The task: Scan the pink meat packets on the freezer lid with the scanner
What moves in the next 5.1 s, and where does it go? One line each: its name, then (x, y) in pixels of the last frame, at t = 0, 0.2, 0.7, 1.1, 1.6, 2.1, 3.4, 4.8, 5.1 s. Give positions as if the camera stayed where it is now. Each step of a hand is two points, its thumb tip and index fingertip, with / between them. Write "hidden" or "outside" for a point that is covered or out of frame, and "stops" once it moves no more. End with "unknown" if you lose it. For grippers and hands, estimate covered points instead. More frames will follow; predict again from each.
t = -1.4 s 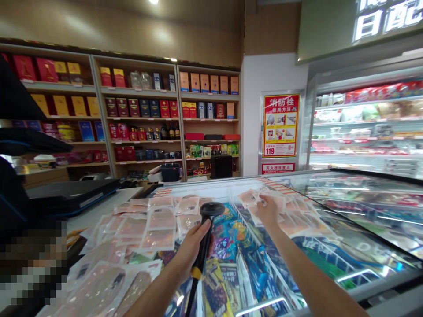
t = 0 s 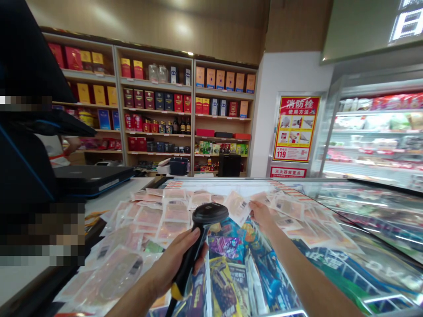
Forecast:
black and yellow barcode scanner: (199, 238) (200, 239) (205, 231) (209, 227) (218, 226) (185, 230) (206, 234) (211, 229) (221, 226)
pink meat packet: (237, 208) (236, 208) (246, 203) (271, 206) (296, 209) (293, 209) hidden hidden hidden
pink meat packet: hidden hidden hidden hidden hidden (206, 211) (247, 205) hidden (300, 205)
left hand: (200, 229)/(204, 246) (202, 229)/(206, 245) (208, 220)/(212, 230) (213, 218)/(214, 231) (221, 217)/(221, 231) (188, 216)/(191, 228) (208, 222)/(213, 234) (215, 219)/(215, 235) (225, 215)/(226, 229)
right hand: (249, 203)/(245, 204) (247, 203)/(243, 203) (258, 200)/(254, 200) unknown

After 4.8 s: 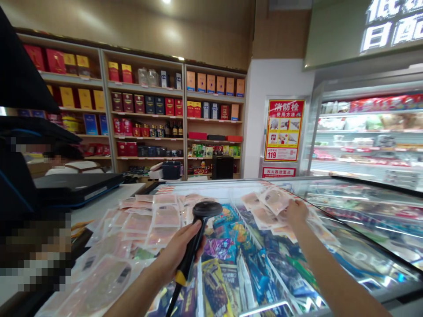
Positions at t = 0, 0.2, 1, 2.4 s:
black and yellow barcode scanner: (198, 232) (208, 228) (186, 232) (190, 236)
pink meat packet: hidden hidden (204, 218) (230, 210)
left hand: (202, 222)/(203, 237) (211, 218)/(213, 231) (190, 220)/(191, 233) (193, 227)/(196, 240)

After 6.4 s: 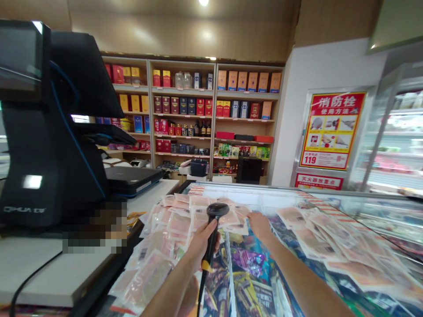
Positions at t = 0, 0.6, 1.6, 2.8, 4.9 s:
black and yellow barcode scanner: (213, 230) (222, 233) (228, 238) (218, 229) (224, 234)
pink meat packet: (239, 220) (255, 227) (272, 218) (340, 228) (343, 232)
left hand: (217, 219)/(219, 227) (225, 224)/(227, 233) (230, 229)/(235, 235) (220, 221)/(224, 226) (226, 227)/(232, 233)
right hand: (250, 218)/(249, 221) (260, 233)/(263, 228) (275, 219)/(272, 219) (341, 223)/(339, 220) unknown

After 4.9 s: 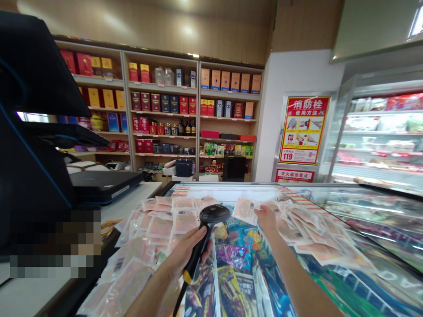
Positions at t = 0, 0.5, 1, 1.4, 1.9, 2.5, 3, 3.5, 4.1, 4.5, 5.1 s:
black and yellow barcode scanner: (204, 234) (198, 230) (188, 226) (185, 225) (184, 224) (196, 228) (196, 229) (195, 229) (187, 226) stops
pink meat packet: hidden (210, 216) (210, 216) (210, 216) (207, 213) (231, 212) (238, 210) (268, 208) (266, 211) (270, 213) (270, 213)
left hand: (206, 227)/(212, 232) (201, 221)/(203, 229) (192, 216)/(194, 228) (189, 215)/(189, 225) (189, 214)/(189, 225) (197, 218)/(203, 224) (198, 220)/(204, 226) (198, 220)/(201, 228) (189, 215)/(194, 222) (187, 214)/(190, 222) (188, 215)/(192, 226)

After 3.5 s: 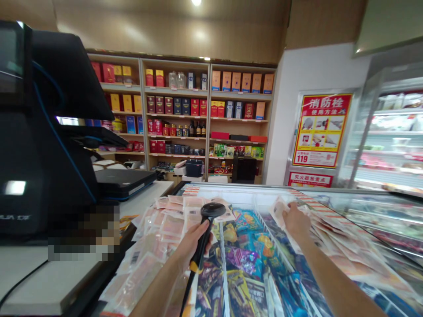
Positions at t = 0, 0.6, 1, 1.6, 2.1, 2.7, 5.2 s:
black and yellow barcode scanner: (206, 229) (198, 225) (195, 222) (197, 225) (202, 228) (211, 232) (200, 221)
pink meat packet: (225, 211) (225, 211) (219, 209) (226, 218) (236, 221) (243, 216) (289, 220)
left hand: (209, 219)/(211, 228) (200, 214)/(205, 221) (198, 213)/(201, 222) (200, 215)/(203, 225) (204, 218)/(208, 227) (212, 224)/(218, 230) (199, 212)/(207, 217)
right hand: (287, 211)/(289, 206) (277, 213)/(277, 208) (219, 215)/(229, 213) (233, 227)/(234, 217) (251, 220)/(251, 214) (256, 212)/(254, 205) (228, 225)/(228, 216)

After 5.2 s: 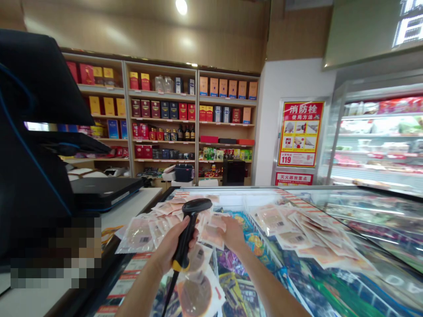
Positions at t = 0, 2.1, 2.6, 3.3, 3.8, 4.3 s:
black and yellow barcode scanner: (190, 226) (202, 241) (194, 235) stops
pink meat packet: (215, 223) (247, 221) (273, 212) (284, 218) stops
pink meat packet: (211, 237) (211, 237) (211, 237) (211, 237) (214, 230) (221, 224)
left hand: (189, 217)/(198, 221) (201, 233)/(210, 238) (195, 227)/(201, 233) stops
right hand: (219, 228)/(219, 219) (254, 218)/(249, 212) (283, 211)/(281, 204) (252, 218)/(253, 214) (212, 247)/(222, 224) (220, 232)/(229, 219)

